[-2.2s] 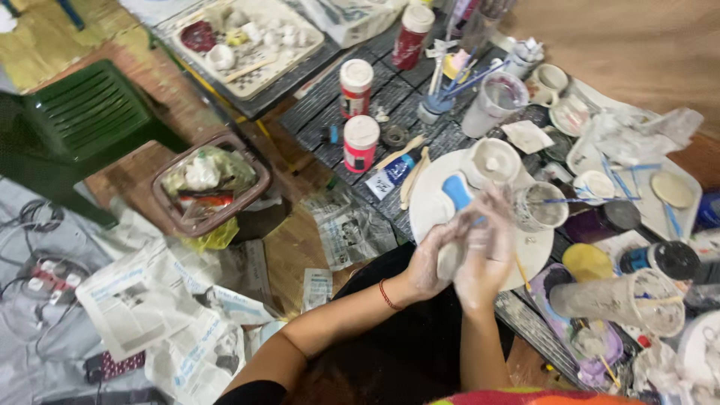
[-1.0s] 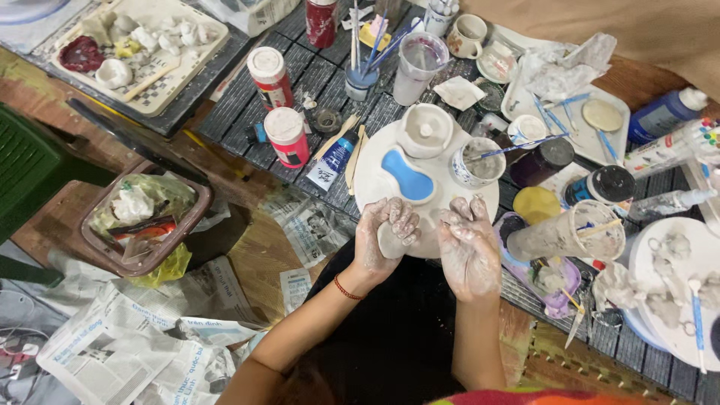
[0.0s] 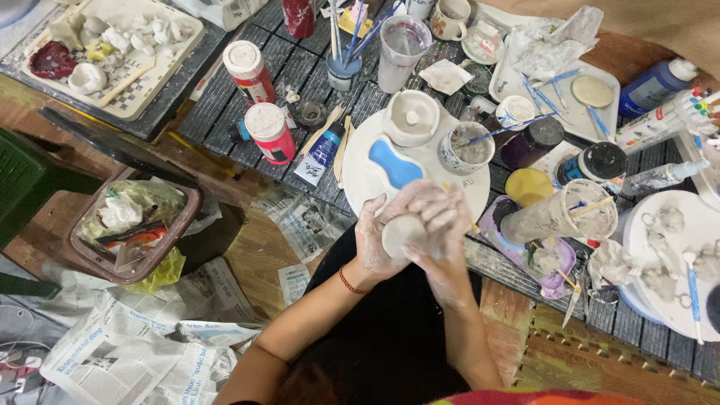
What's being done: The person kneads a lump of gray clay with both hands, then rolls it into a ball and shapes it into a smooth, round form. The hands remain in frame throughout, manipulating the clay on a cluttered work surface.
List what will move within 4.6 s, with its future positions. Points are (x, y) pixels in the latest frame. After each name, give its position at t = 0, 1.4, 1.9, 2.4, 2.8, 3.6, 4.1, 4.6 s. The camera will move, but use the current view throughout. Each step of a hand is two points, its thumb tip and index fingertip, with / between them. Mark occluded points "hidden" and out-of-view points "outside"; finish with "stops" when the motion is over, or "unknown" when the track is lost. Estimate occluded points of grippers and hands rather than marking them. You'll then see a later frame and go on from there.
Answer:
lump of gray clay: (403, 236) (452, 242) hidden hidden hidden (462, 239) (464, 229) (470, 232)
left hand: (377, 196)/(424, 185) (423, 191)/(485, 167) (465, 223)/(490, 176) (460, 198)/(500, 179) (436, 189)/(485, 164) (460, 197)/(506, 183) (462, 188)/(506, 172) (473, 189)/(523, 168)
right hand: (412, 244)/(447, 194) (472, 256)/(496, 217) (506, 230)/(546, 186) (499, 209)/(544, 175) (486, 218)/(496, 177) (519, 248)/(509, 241) (452, 255)/(474, 222) (456, 267)/(475, 231)

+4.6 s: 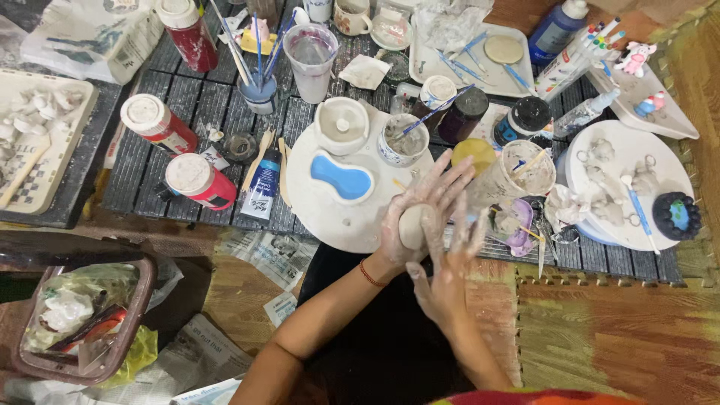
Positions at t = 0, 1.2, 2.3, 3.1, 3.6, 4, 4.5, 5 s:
lump of gray clay: (415, 226) (455, 234) (462, 257) (460, 267) (473, 265) (464, 270) (479, 256) (449, 243)
left hand: (404, 186)/(446, 149) (439, 239)/(449, 217) (463, 271)/(466, 246) (470, 290)/(470, 244) (456, 298)/(462, 256) (456, 291)/(475, 251) (445, 297)/(460, 253) (443, 247)/(437, 206)
right hand: (411, 264)/(420, 222) (457, 240)/(467, 221) (470, 267)/(470, 240) (466, 274)/(444, 262) (490, 272)/(473, 254) (470, 271)/(457, 256) (493, 259)/(476, 246) (448, 254)/(452, 228)

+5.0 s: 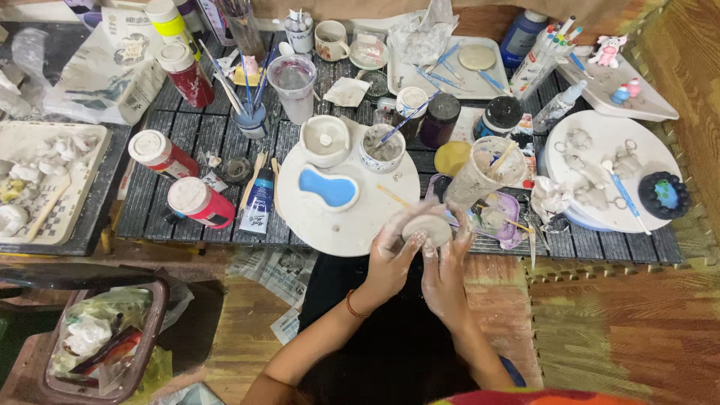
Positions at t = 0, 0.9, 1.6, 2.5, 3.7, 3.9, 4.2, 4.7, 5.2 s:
lump of gray clay: (428, 232) (428, 241) (432, 241) (435, 248) (403, 255) (399, 251) (397, 260) (413, 271) (412, 269)
left hand: (422, 236)/(414, 198) (421, 246)/(424, 235) (429, 254)/(427, 238) (433, 263)/(427, 247) (397, 212)/(428, 202) (384, 199)/(437, 193) (375, 200)/(434, 205) (388, 207)/(444, 210) (378, 205)/(443, 212)
right hand: (426, 241)/(430, 218) (435, 248)/(439, 235) (438, 249)/(451, 232) (438, 253)/(438, 234) (410, 224)/(421, 185) (409, 255)/(428, 199) (397, 284)/(394, 236) (401, 291)/(407, 242) (394, 290)/(417, 242)

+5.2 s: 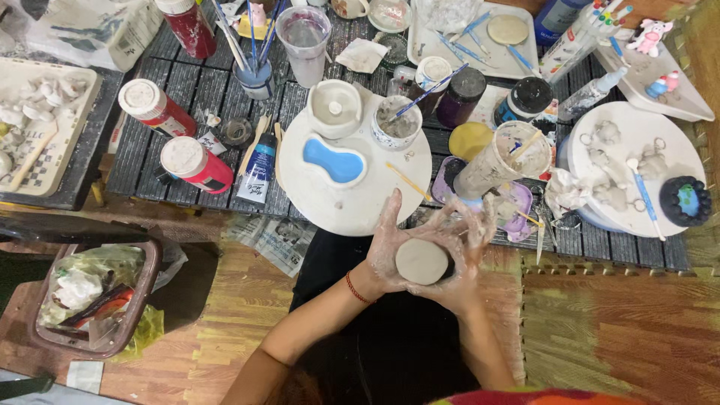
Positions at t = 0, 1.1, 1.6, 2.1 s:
lump of gray clay: (421, 261) (410, 257) (408, 252) (416, 261)
left hand: (390, 190)/(460, 204) (335, 242)/(382, 171) (344, 201)/(405, 164) (362, 199)/(432, 176)
right hand: (399, 280)/(429, 233) (389, 278)/(412, 230) (394, 276)/(414, 224) (402, 283)/(416, 238)

